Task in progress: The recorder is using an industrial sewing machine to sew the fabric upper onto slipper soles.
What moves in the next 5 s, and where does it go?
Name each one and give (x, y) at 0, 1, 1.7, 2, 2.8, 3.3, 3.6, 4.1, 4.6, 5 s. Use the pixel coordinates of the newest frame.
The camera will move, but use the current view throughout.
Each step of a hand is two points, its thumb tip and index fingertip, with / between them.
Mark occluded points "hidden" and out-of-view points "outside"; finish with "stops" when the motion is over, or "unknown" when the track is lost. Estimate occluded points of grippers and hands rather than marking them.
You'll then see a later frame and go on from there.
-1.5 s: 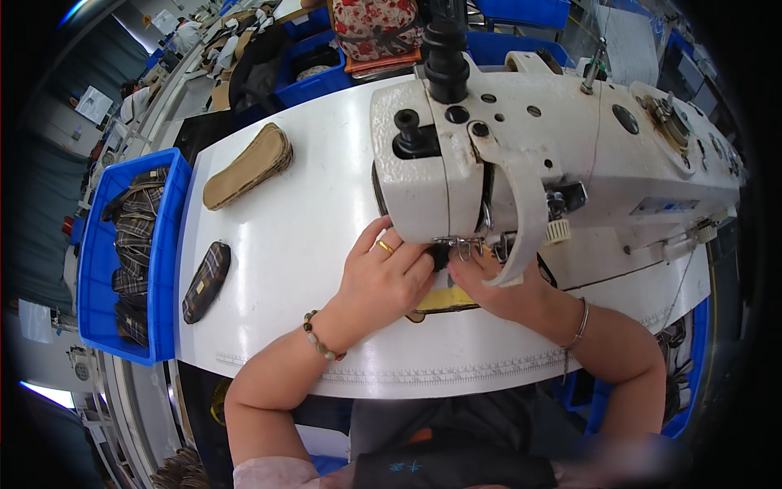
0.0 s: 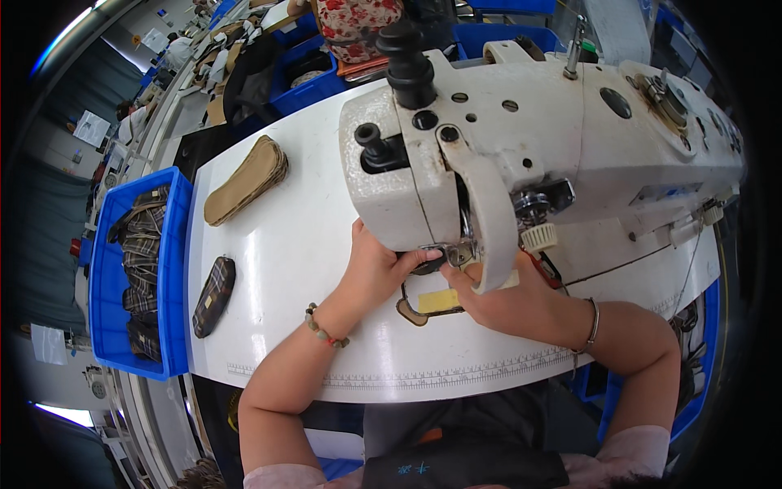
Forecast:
plaid slipper upper with tan sole: (428, 262) (428, 260) (432, 264) (425, 266) hidden hidden (329, 246) (331, 254) (339, 248) (340, 243)
left hand: (436, 260)/(433, 242) (437, 272)/(438, 248) (434, 271)/(438, 251) (429, 265)/(430, 248) (417, 256)/(421, 237) (427, 251)/(421, 242) (424, 248)/(412, 225) (422, 246)/(406, 231) (410, 280)/(429, 264) (403, 276)/(435, 259)
right hand: (472, 293)/(449, 267) (464, 276)/(456, 260) (462, 279)/(461, 271) (481, 280)/(489, 273) (474, 295)/(482, 293) (463, 295)/(472, 294) (467, 299)/(475, 297) (465, 294)/(474, 293) (469, 302)/(473, 297) (458, 299)/(434, 270)

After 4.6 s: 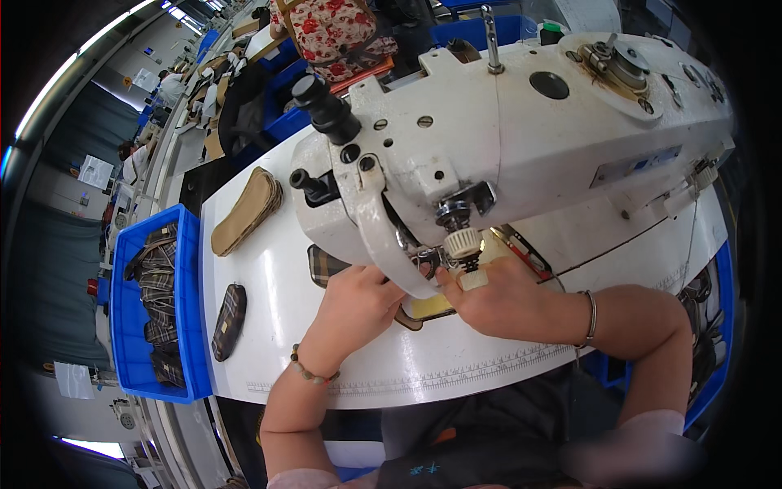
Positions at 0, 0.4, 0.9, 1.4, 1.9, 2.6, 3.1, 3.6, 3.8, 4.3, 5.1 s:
plaid slipper upper with tan sole: (335, 265) (336, 261) (332, 266) (337, 270) (336, 276) (333, 278) (334, 280) (332, 301) (383, 338) (391, 340) (419, 339)
left hand: (405, 288)/(420, 271) (399, 285)/(427, 265) (398, 278)/(416, 260) (406, 281)/(424, 262) (407, 279)/(421, 260) (413, 275)/(420, 262) (415, 282)/(432, 267) (414, 271)/(414, 271) (413, 270)/(410, 272) (410, 276)/(419, 267) (414, 282)/(423, 268)
right hand: (465, 303)/(469, 298) (456, 301)/(430, 276) (458, 303)/(432, 278) (458, 302)/(428, 274) (459, 289)/(441, 271) (468, 293)/(443, 273) (468, 299)/(441, 278) (470, 293)/(451, 272) (465, 289)/(467, 284) (465, 287)/(446, 270) (463, 293)/(464, 288)

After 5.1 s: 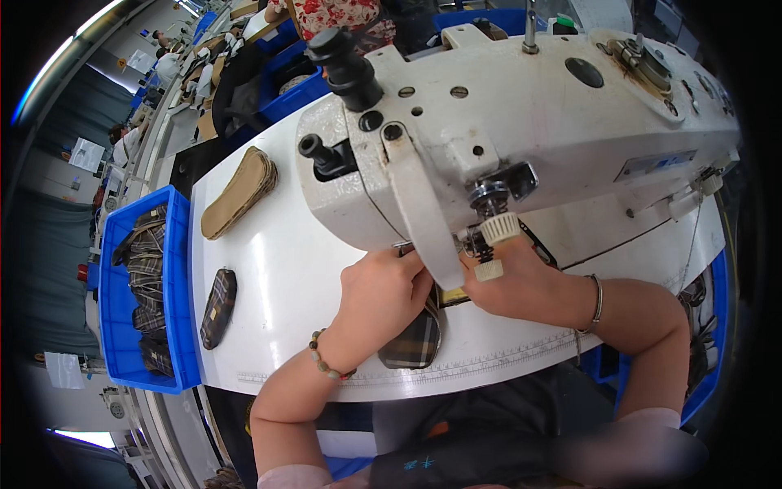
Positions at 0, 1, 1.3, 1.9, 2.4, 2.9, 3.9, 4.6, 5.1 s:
plaid slipper upper with tan sole: (417, 330) (416, 319) (423, 328) (434, 310) (426, 266) (430, 292) (437, 277) hidden hidden
left hand: (413, 271)/(422, 256) (407, 288)/(420, 272) (419, 306)/(433, 280) (425, 300)/(440, 278) (429, 313)/(445, 292) (424, 280)/(432, 266) (422, 290)/(444, 267) (429, 290)/(441, 261) (414, 275)/(419, 259)
right hand: (463, 283)/(464, 278) (457, 336)/(456, 323) (469, 339)/(471, 322) (466, 323)/(465, 297) (470, 339)/(471, 315) (462, 311)/(469, 304) (469, 311)/(460, 290) (464, 297)/(464, 292) (463, 299)/(465, 293)

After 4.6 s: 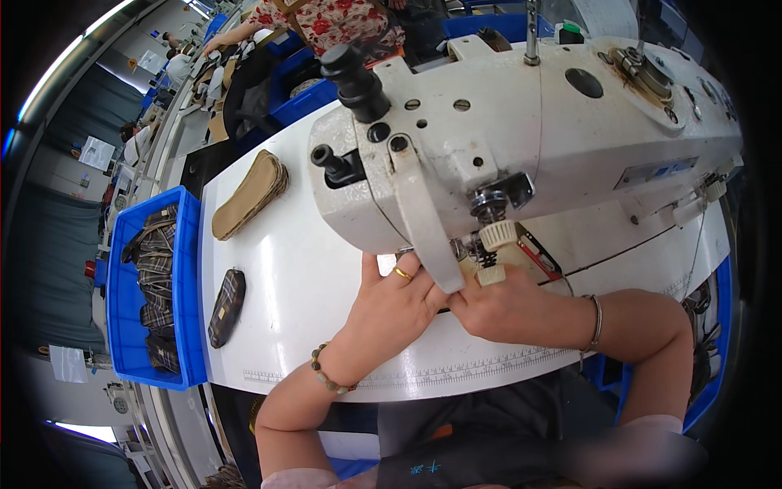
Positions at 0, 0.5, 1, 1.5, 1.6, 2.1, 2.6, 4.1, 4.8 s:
plaid slipper upper with tan sole: hidden hidden hidden (415, 264) (430, 263) (433, 263) hidden (426, 260) (353, 249)
left hand: (434, 294)/(447, 266) (420, 279)/(425, 263) (417, 278)/(434, 268) (427, 272)/(425, 260) (429, 273)/(428, 260) (422, 281)/(430, 265) (431, 283)/(443, 269) (436, 278)/(441, 259) (434, 288)/(435, 261)
right hand: (468, 302)/(469, 297) (468, 303)/(469, 298) (464, 307)/(451, 286) (452, 267)/(444, 254) (455, 264)/(446, 251) (471, 285)/(454, 264) (470, 300)/(452, 279) (470, 281)/(456, 261) (477, 283)/(479, 280)

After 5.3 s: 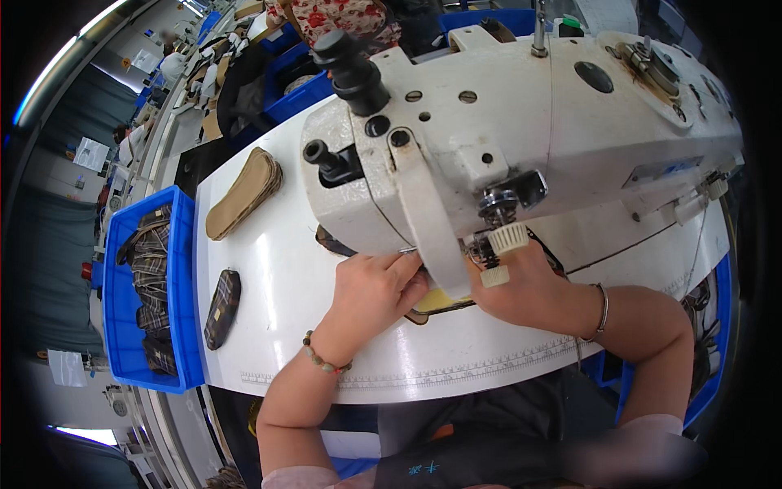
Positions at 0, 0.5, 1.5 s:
plaid slipper upper with tan sole: (341, 246) (340, 235) (339, 225)
right hand: (475, 288)/(478, 281) (467, 283)/(452, 267) (463, 265)/(465, 257)

